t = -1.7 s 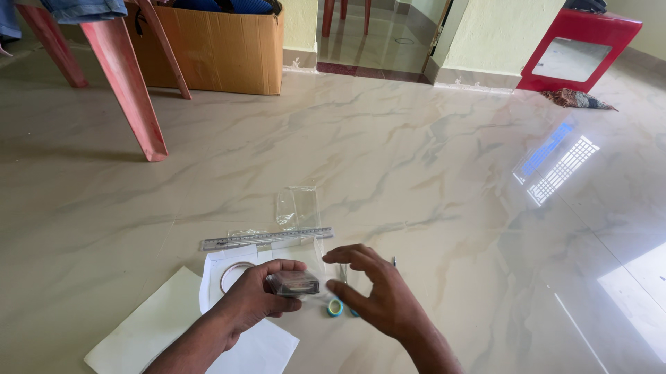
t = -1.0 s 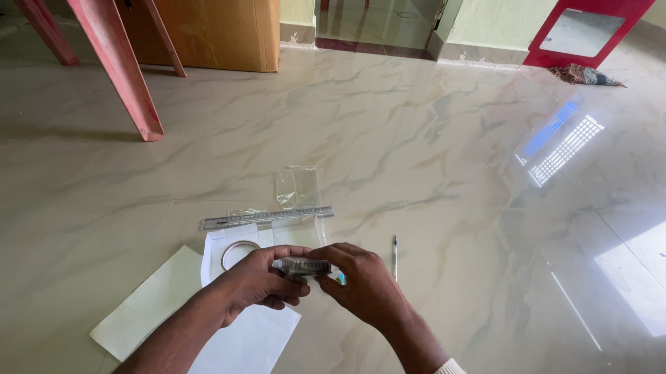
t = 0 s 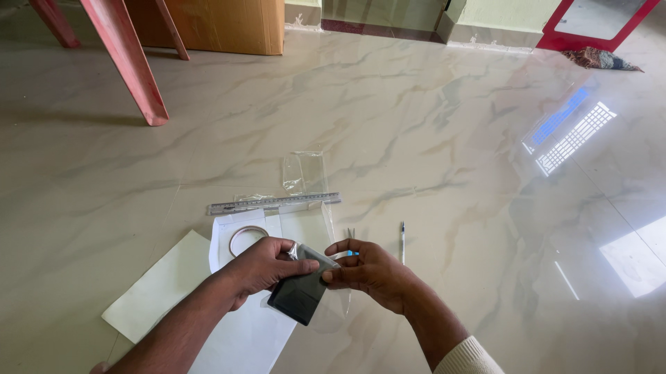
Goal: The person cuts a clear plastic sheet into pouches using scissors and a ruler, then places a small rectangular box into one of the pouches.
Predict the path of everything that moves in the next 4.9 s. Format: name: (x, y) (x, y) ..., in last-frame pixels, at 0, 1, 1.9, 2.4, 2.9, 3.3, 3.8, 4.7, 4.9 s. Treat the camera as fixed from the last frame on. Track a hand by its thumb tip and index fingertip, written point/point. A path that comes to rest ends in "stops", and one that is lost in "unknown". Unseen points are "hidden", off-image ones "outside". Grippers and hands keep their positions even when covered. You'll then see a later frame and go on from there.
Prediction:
small rectangular box in clear plastic pouch: (302, 286) (311, 264) (305, 300) (299, 296) (305, 305) (302, 297) (302, 294) (310, 272) (305, 247)
left hand: (317, 265)/(307, 264) (308, 240)/(311, 252) (312, 283)/(327, 277) (304, 278)/(322, 259) (306, 284)/(323, 269) (307, 260)/(307, 246) (307, 270)/(306, 257) (307, 246)/(305, 246) (295, 226)/(296, 228)
right hand: (328, 273)/(327, 254) (342, 248)/(337, 237) (336, 258)/(331, 259) (344, 242)/(335, 251) (338, 244)/(336, 247) (340, 266)/(327, 256) (334, 267)/(328, 261) (340, 249)/(343, 254) (343, 252)/(345, 243)

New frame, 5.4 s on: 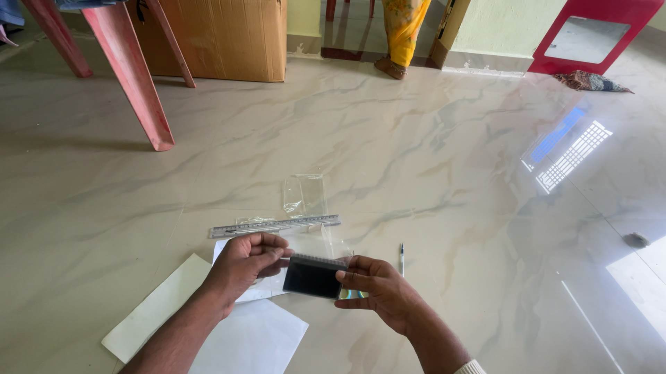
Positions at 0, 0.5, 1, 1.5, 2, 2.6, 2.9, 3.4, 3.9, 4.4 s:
small rectangular box in clear plastic pouch: (313, 277) (319, 289) (317, 295) (312, 298) (312, 318) (306, 324) (304, 324) (294, 324) (294, 306) (299, 312)
left hand: (279, 249)/(286, 247) (294, 261)/(295, 260) (291, 259)/(295, 262) (289, 270)/(294, 267) (274, 296)/(303, 299) (310, 302)/(306, 301) (309, 301)/(306, 301) (307, 294)/(307, 306) (308, 283)/(314, 291) (308, 285)/(311, 294)
right hand: (339, 271)/(334, 270) (340, 282)/(337, 276) (344, 283)/(336, 269) (337, 273)/(337, 277) (336, 287)/(336, 290) (330, 296)/(330, 290) (332, 299)/(331, 295) (329, 289)/(326, 291) (330, 278)/(326, 282) (332, 273)/(328, 281)

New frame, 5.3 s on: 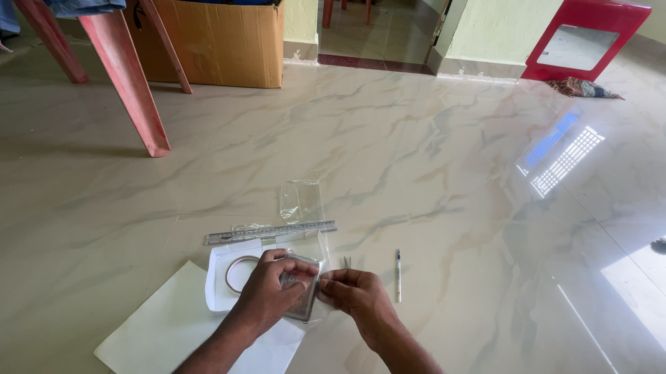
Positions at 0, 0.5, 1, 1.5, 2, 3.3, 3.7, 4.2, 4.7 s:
small rectangular box in clear plastic pouch: (300, 288) (304, 296) (311, 322) (305, 305) (311, 297) (311, 281) (315, 291) (317, 302) (314, 313)
left hand: (304, 286)/(314, 272) (312, 275)/(278, 263) (316, 290)/(313, 296) (305, 274)/(298, 279) (308, 277)/(300, 283) (309, 272)/(319, 261) (310, 278)/(311, 274) (297, 292)/(300, 276) (290, 306)/(299, 302)
right hand: (326, 277)/(322, 281) (332, 273)/(326, 278) (328, 285)/(322, 278) (339, 278)/(338, 266) (339, 283)/(332, 281) (329, 277)/(327, 270) (333, 273)/(330, 274) (330, 286)/(327, 286) (329, 302)/(324, 300)

